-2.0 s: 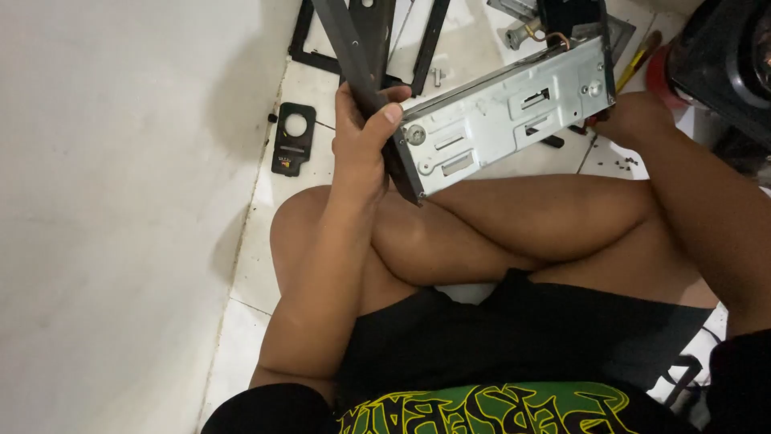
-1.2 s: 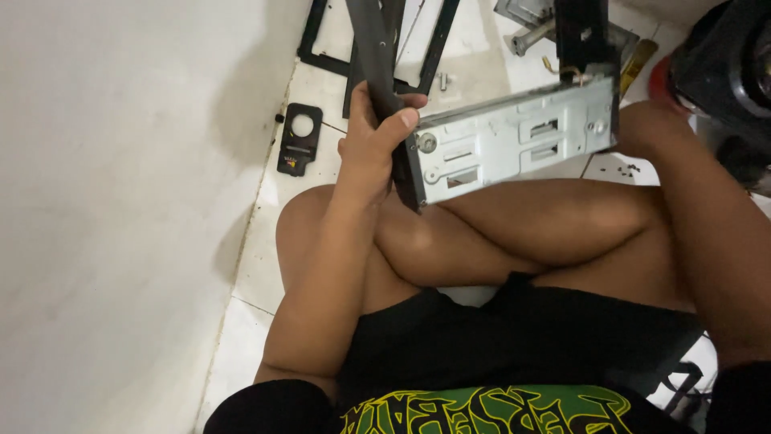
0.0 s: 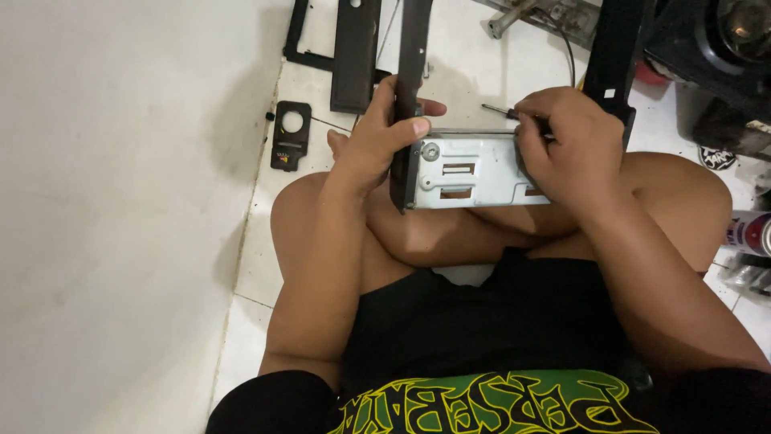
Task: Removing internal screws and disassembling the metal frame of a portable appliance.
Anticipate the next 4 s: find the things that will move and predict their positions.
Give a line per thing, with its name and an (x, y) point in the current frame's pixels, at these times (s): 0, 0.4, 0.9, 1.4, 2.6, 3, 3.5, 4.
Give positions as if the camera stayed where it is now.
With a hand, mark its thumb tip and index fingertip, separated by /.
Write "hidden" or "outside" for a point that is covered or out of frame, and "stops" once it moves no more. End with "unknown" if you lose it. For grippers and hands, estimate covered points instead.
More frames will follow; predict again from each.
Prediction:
right hand: (527, 119)/(525, 108) (535, 118)/(536, 103) (532, 119)/(532, 110) (527, 125)/(527, 113) (423, 209)/(418, 202) (418, 213)/(411, 207) (410, 218)/(402, 203) (411, 221)/(402, 206)

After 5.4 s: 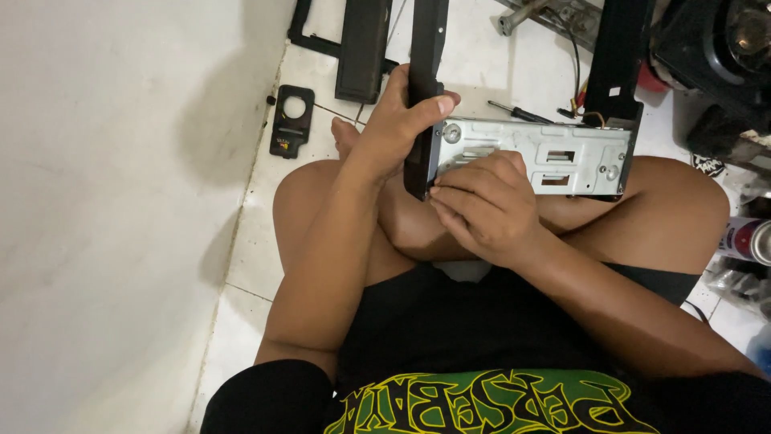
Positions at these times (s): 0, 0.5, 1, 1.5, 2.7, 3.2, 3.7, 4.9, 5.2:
black and silver portable stove frame: (528, 151) (528, 150) (529, 150) (530, 150) (527, 127) (504, 71) (510, 93) (510, 141) (508, 142)
black-handled screwdriver: (522, 113) (522, 113) (522, 113) (522, 113) hidden (527, 120) (576, 151) (521, 206) (508, 204)
left hand: (442, 103)/(433, 74) (443, 102)/(433, 74) (443, 102)/(435, 76) (444, 100)/(436, 80) (413, 88)/(407, 57) (373, 74)/(363, 43) (394, 73)/(384, 47) (430, 94)/(413, 59) (431, 93)/(414, 60)
right hand: (435, 198)/(434, 190) (439, 192)/(438, 182) (437, 188)/(439, 186) (438, 182)/(438, 186) (514, 239)/(507, 217) (545, 134)/(555, 122) (594, 165)/(593, 148) (530, 241)/(549, 206) (522, 231)/(539, 198)

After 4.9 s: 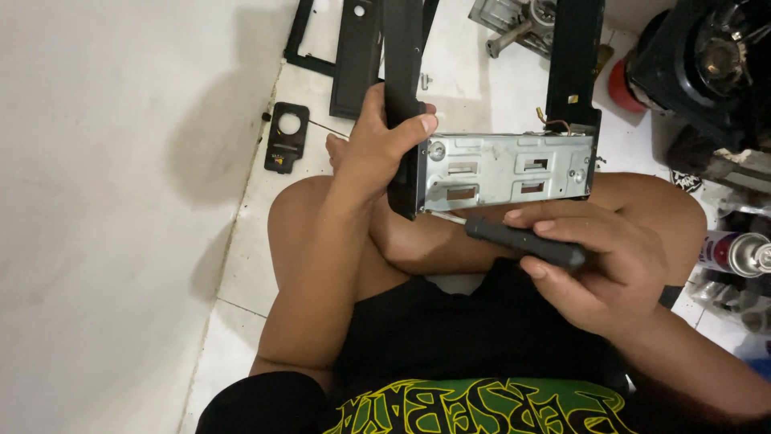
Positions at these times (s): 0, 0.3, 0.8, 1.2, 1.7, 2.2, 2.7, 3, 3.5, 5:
black-handled screwdriver: (512, 237) (504, 233) (508, 234) (504, 233) (480, 221) (479, 228) (486, 224) (484, 232) (480, 230) (477, 230)
left hand: (424, 123)/(407, 88) (425, 122)/(408, 90) (426, 123)/(411, 94) (428, 122)/(413, 93) (432, 122)/(417, 99) (430, 121)/(417, 97) (431, 122)/(416, 97) (428, 119)/(415, 96) (428, 122)/(415, 97) (430, 122)/(419, 101)
right hand: (523, 265)/(540, 231) (515, 254)/(530, 223) (516, 256)/(536, 224) (508, 254)/(528, 211) (471, 237)/(490, 201) (500, 266)/(491, 225) (494, 242)/(508, 217) (493, 260)/(508, 240) (480, 256)/(489, 223) (482, 250)/(491, 217)

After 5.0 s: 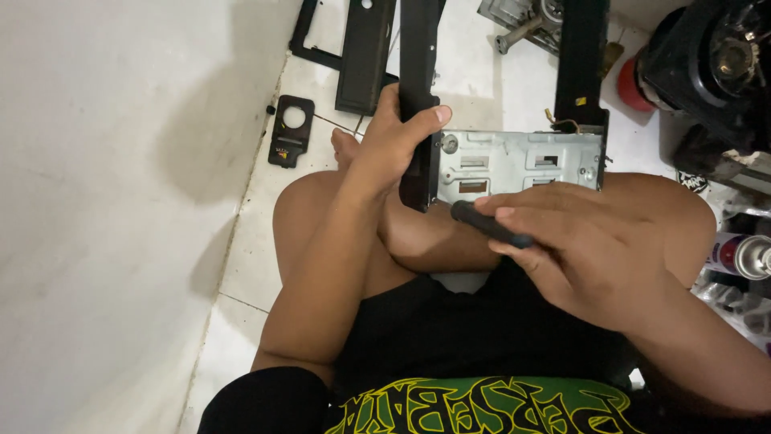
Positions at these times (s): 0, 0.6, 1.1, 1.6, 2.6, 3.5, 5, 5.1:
black and silver portable stove frame: (513, 162) (514, 162) (517, 163) (539, 143) (548, 74) (505, 101) (509, 107) (517, 114)
black-handled screwdriver: (484, 224) (483, 228) (506, 243) hidden hidden hidden (679, 116) (685, 117)
left hand: (438, 113)/(426, 92) (436, 114)/(425, 90) (440, 119)/(426, 86) (412, 119)/(410, 62) (419, 91)/(411, 62) (500, 167)/(506, 129) (536, 154)/(544, 113) (528, 148)/(544, 87)
right hand: (492, 244)/(503, 209) (486, 241)/(501, 216) (519, 263)/(538, 232) (770, 137)/outside (619, 163)/(703, 31) (564, 158)/(605, 71) (643, 105)/(680, 58) (665, 95)/(700, 59)

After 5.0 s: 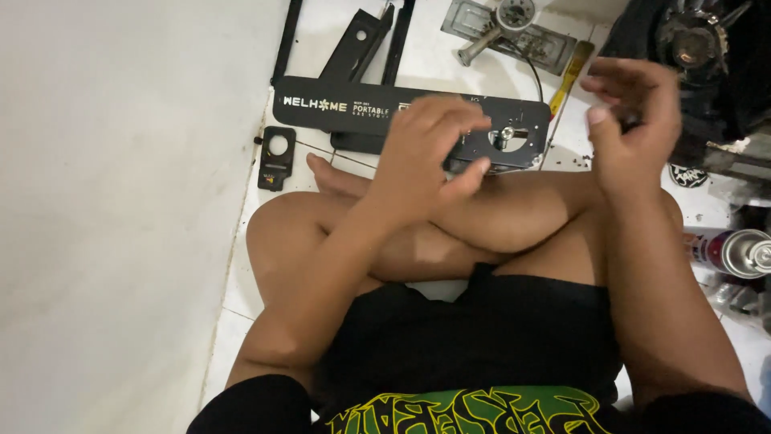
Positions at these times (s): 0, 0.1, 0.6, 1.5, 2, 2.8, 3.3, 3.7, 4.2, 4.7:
black and silver portable stove frame: (452, 127) (464, 131) (458, 133) (455, 132) (437, 133) (443, 128) (468, 109) (500, 102) (469, 102) (481, 123)
black-handled screwdriver: (624, 121) (633, 120) (595, 102) (566, 104) (558, 105) (565, 102) (568, 145) (588, 144) (628, 142) hidden
left hand: (482, 168)/(485, 130) (480, 163)/(485, 105) (478, 170)/(476, 117) (463, 155)/(479, 120) (501, 178)/(518, 96) (476, 166)/(497, 90) (427, 176)/(397, 24) (336, 167)/(311, 12) (332, 134)/(350, 54) (411, 147)/(410, 106)
right hand: (590, 112)/(616, 66) (612, 101)/(638, 65) (573, 91)/(586, 69) (549, 97)/(556, 81) (539, 103)/(544, 86) (545, 100)/(549, 91) (614, 107)/(563, 82) (599, 159)/(659, 49) (529, 142)/(608, 37) (490, 150)/(484, 67)

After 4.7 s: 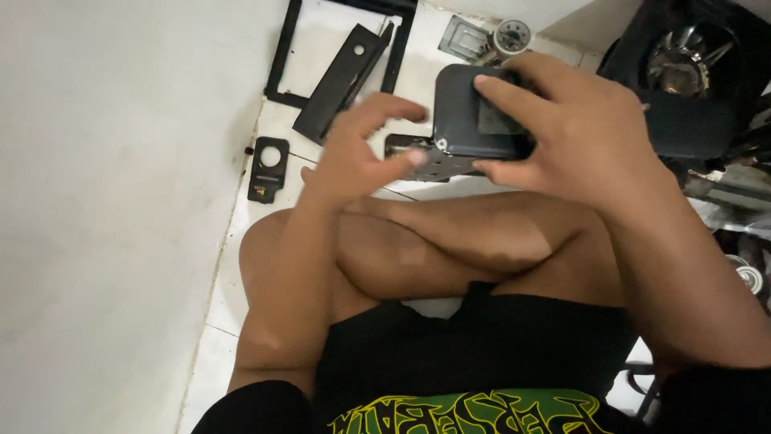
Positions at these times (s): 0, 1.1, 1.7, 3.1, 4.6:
black and silver portable stove frame: (482, 130) (429, 114) (447, 118) stops
black-handled screwdriver: hidden hidden (515, 187) (459, 191) (454, 189)
left hand: (413, 153)/(413, 113) (395, 158)/(403, 140) (406, 153)/(414, 132) (411, 145)/(416, 130) (417, 137)/(427, 130)
right hand: (489, 157)/(486, 77) (446, 133)/(416, 62) (512, 201)/(539, 178) (462, 207)/(470, 185) (456, 204)/(456, 181)

